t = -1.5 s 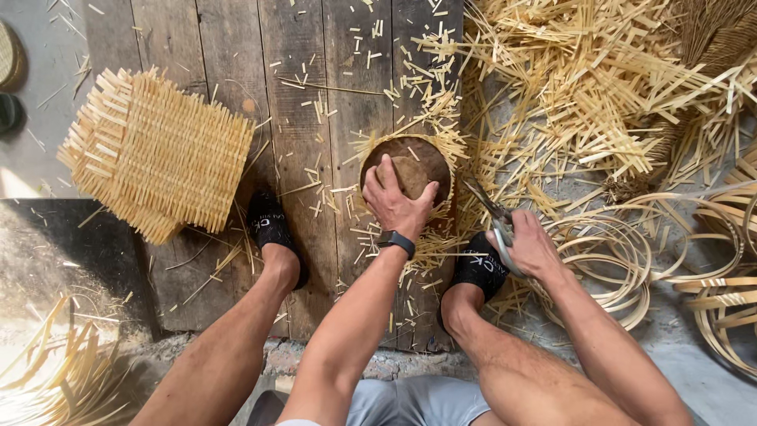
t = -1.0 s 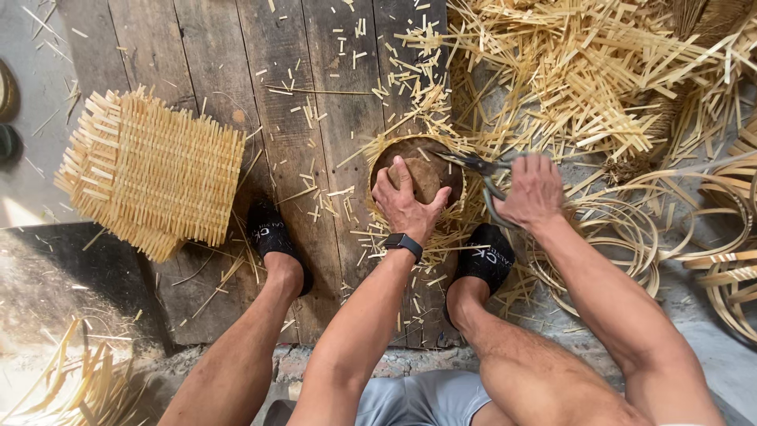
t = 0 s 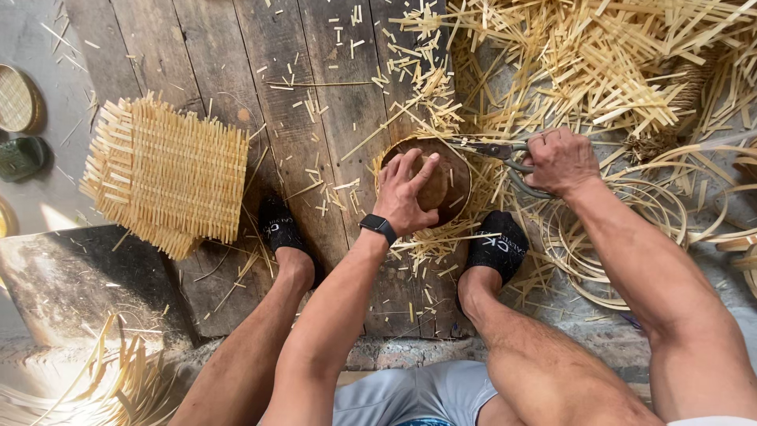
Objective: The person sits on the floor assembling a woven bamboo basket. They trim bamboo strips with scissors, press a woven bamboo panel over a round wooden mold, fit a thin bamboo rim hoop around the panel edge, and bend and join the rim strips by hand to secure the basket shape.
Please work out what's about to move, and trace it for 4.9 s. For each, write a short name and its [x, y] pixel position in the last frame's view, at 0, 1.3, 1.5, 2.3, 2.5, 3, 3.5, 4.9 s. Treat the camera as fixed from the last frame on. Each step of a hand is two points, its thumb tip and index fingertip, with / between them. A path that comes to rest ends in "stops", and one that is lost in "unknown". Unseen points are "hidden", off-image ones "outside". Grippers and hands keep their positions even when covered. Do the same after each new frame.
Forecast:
large metal scissors: [504, 151] [487, 153] [481, 149] [486, 152] [474, 148] [468, 148] [468, 150] [553, 91]
round dark wooden mold: [426, 180] [421, 182] [423, 183] [419, 182] [422, 181] [420, 186] [421, 187] [429, 196]
round woven bamboo basket: [426, 179] [420, 181] [422, 182] [419, 181] [421, 181] [419, 186] [421, 187] [429, 195]
left hand: [434, 214]/[437, 156] [442, 205]/[421, 157] [439, 209]/[429, 156] [450, 207]/[414, 155] [446, 211]/[428, 157] [437, 225]/[442, 174] [438, 222]/[440, 171] [402, 144]/[395, 145]
right hand: [526, 151]/[543, 156] [515, 150]/[528, 157] [499, 156]/[524, 148] [509, 157]/[529, 151] [486, 172]/[522, 167] [487, 162]/[512, 143] [484, 163]/[514, 146] [465, 174]/[473, 168]

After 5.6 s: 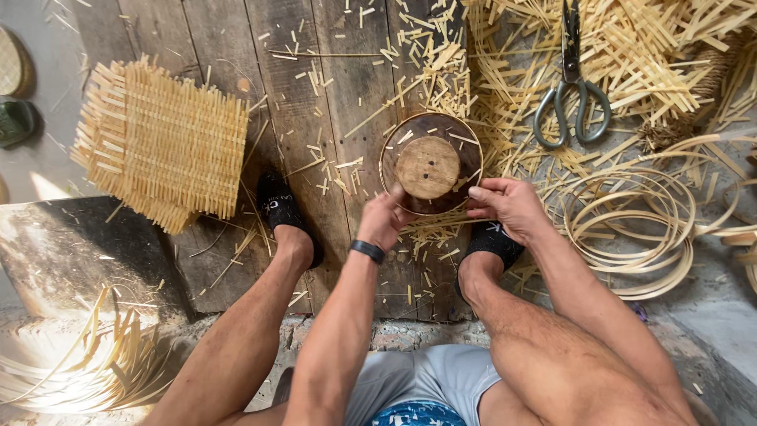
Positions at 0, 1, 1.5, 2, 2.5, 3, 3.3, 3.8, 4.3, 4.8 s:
round dark wooden mold: [431, 163] [449, 162] [534, 157] [500, 163] [412, 144] [413, 140] hidden hidden hidden hidden
round woven bamboo basket: [431, 163] [396, 150] [349, 146] hidden hidden hidden hidden hidden outside outside
woven bamboo panel: [180, 142] [180, 142] [180, 142] [180, 142] [180, 142] [139, 118] [409, 136] [413, 143] [400, 156] [405, 149]
left hand: [395, 180]/[403, 186] [402, 147]/[415, 138] [344, 176]/[354, 183] [438, 114]/[440, 124] [296, 136]/[268, 114] [184, 148]/[162, 122] [385, 197]/[414, 168] [368, 158]/[358, 148] [352, 167]/[315, 149] [335, 153]/[312, 135]
right hand: [476, 189]/[474, 184] [458, 176]/[454, 179] [574, 179]/[535, 160] [537, 174]/[499, 158] [454, 156]/[452, 166] [480, 155]/[469, 158] [470, 138]/[468, 138] [457, 153]/[464, 145] [643, 172]/[662, 164] [679, 205]/[679, 210]

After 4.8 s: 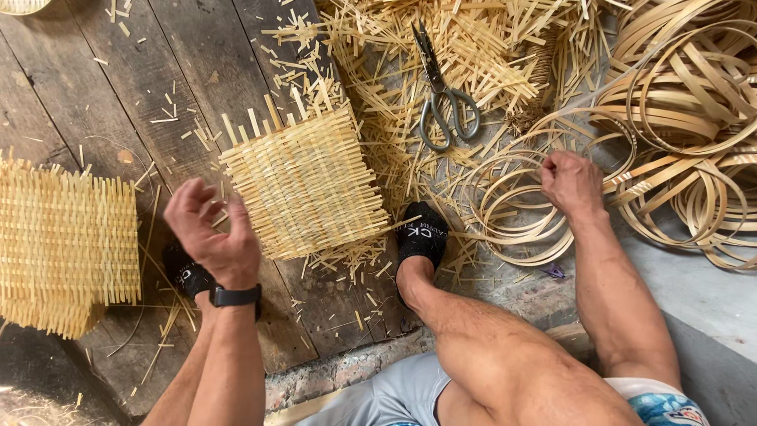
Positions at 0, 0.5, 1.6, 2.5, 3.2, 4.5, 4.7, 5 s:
thin bamboo rim hoop: hidden [550, 159] [386, 226] [354, 178] [316, 161] [322, 164] [322, 161] [321, 168]
left hand: [234, 195]/[203, 184] [341, 203]/[339, 195] [315, 140]/[343, 196] [269, 136]/[272, 171] [265, 166]/[260, 163] [273, 175]/[268, 173] stops
right hand: [549, 167]/[550, 171] [599, 122]/[595, 109] [353, 193]/[342, 183] [386, 95]/[391, 143] [356, 136]/[361, 131] [360, 136]/[362, 129] [361, 137]/[363, 130] [348, 151]/[352, 117]

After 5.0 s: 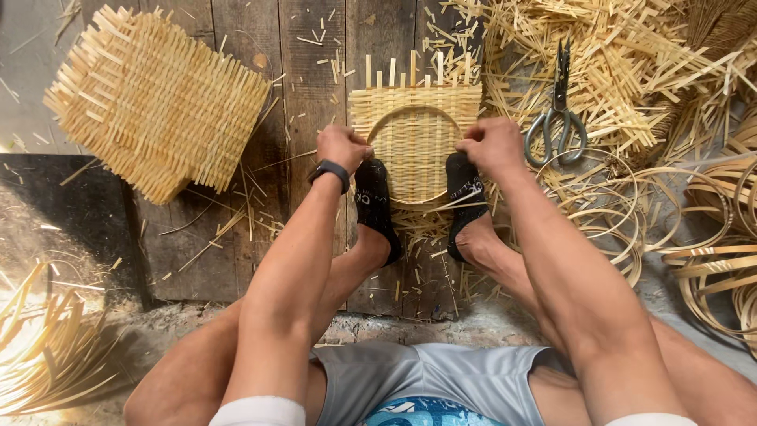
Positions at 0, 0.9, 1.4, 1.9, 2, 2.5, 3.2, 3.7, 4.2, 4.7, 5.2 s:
large metal scissors: [558, 110] [558, 110] [558, 110] [558, 110] [558, 110] [558, 110] [557, 114] [483, 171] [503, 156] [490, 144] [500, 144]
round dark wooden mold: hidden hidden hidden hidden hidden [407, 141] [414, 153] [414, 157] [424, 161] stops
woven bamboo panel: [416, 144] [430, 143] [417, 154] [421, 156] [420, 157] [419, 146] [424, 142] [423, 151] [430, 154] [433, 160] [437, 159]
thin bamboo rim hoop: [414, 154] [428, 164] [418, 163] [419, 165] [417, 162] [407, 141] [414, 152] [414, 156] [423, 160] stops
left hand: [371, 142]/[365, 138] [421, 117]/[421, 110] [419, 117]/[416, 116] [415, 111]/[408, 114] [419, 122]/[407, 114] [397, 183]/[402, 175] [434, 182]/[414, 121] [434, 181]/[422, 130] [437, 190]/[443, 141] [419, 196]/[453, 159] [444, 189]/[425, 139]
right hand: [447, 148]/[464, 119] [397, 207]/[397, 160] [426, 123]/[428, 112] [460, 97]/[449, 108] [511, 81]/[500, 92] [504, 194]/[491, 171] [533, 170]/[548, 157] [459, 205]/[468, 209] [489, 187]/[519, 176] [493, 162]/[514, 164] [500, 160]/[517, 159]

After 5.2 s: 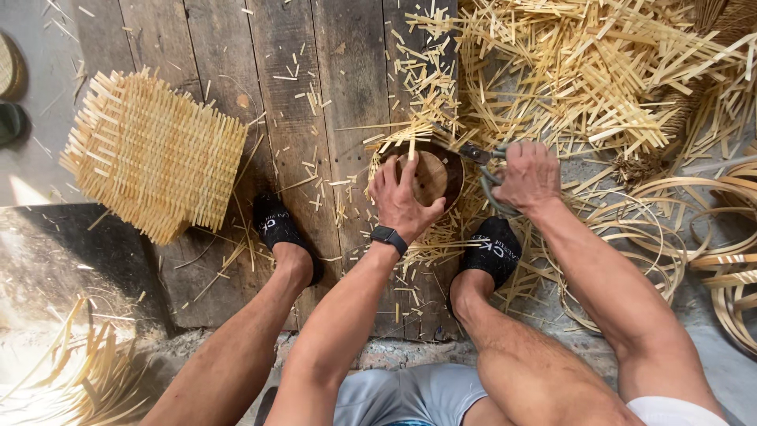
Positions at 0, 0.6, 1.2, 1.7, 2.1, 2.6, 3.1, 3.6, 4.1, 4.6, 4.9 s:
left hand: [439, 202]/[413, 154] [438, 207]/[425, 158] [433, 212]/[435, 168] [444, 207]/[414, 156] [442, 201]/[407, 157] [424, 212]/[420, 163] [430, 207]/[411, 154] [429, 205]/[409, 158] [430, 203]/[409, 156] [433, 209]/[420, 160] [435, 210]/[420, 161]
right hand: [501, 166]/[519, 162] [508, 161]/[524, 161] [486, 182]/[515, 165] [496, 173]/[524, 156] [498, 176]/[530, 167] [499, 167]/[525, 166] [500, 167]/[519, 152] [491, 171]/[511, 161] [491, 186]/[517, 169] [492, 179]/[514, 164] [504, 167]/[522, 164]

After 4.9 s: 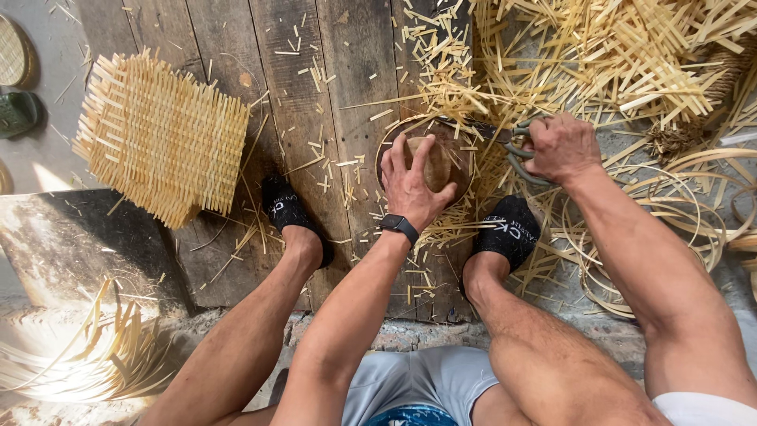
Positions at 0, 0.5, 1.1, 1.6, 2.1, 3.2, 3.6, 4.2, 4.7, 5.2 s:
large metal scissors: [499, 136] [504, 131] [624, 54] [603, 65] stops
round dark wooden mold: [426, 166] [425, 166] [426, 172] [444, 180] [441, 178] [439, 151] [456, 150] [538, 182] [478, 172] [424, 144]
woven bamboo panel: [426, 166] [425, 166] [426, 172] [444, 178] [441, 178] [425, 145] [439, 139] [383, 148] hidden hidden
thin bamboo rim hoop: [426, 166] [425, 166] [426, 172] [444, 178] [441, 178] [429, 148] [445, 142] [383, 148] hidden hidden
left hand: [448, 188]/[432, 136] [437, 201]/[445, 148] [414, 141]/[396, 116] [446, 127]/[433, 126] [399, 163]/[397, 160] [409, 177]/[401, 152] [405, 142]/[412, 122] [352, 168]/[356, 172] [427, 120]/[434, 130] [239, 138]/[204, 106]
right hand: [524, 140]/[544, 137] [515, 148]/[548, 140] [568, 97]/[630, 82] [480, 166]/[483, 165] [482, 188]/[480, 188] [463, 171]/[480, 147] [467, 172]/[461, 149] [577, 194]/[549, 166] [520, 168]/[490, 157] [460, 158]/[455, 150]

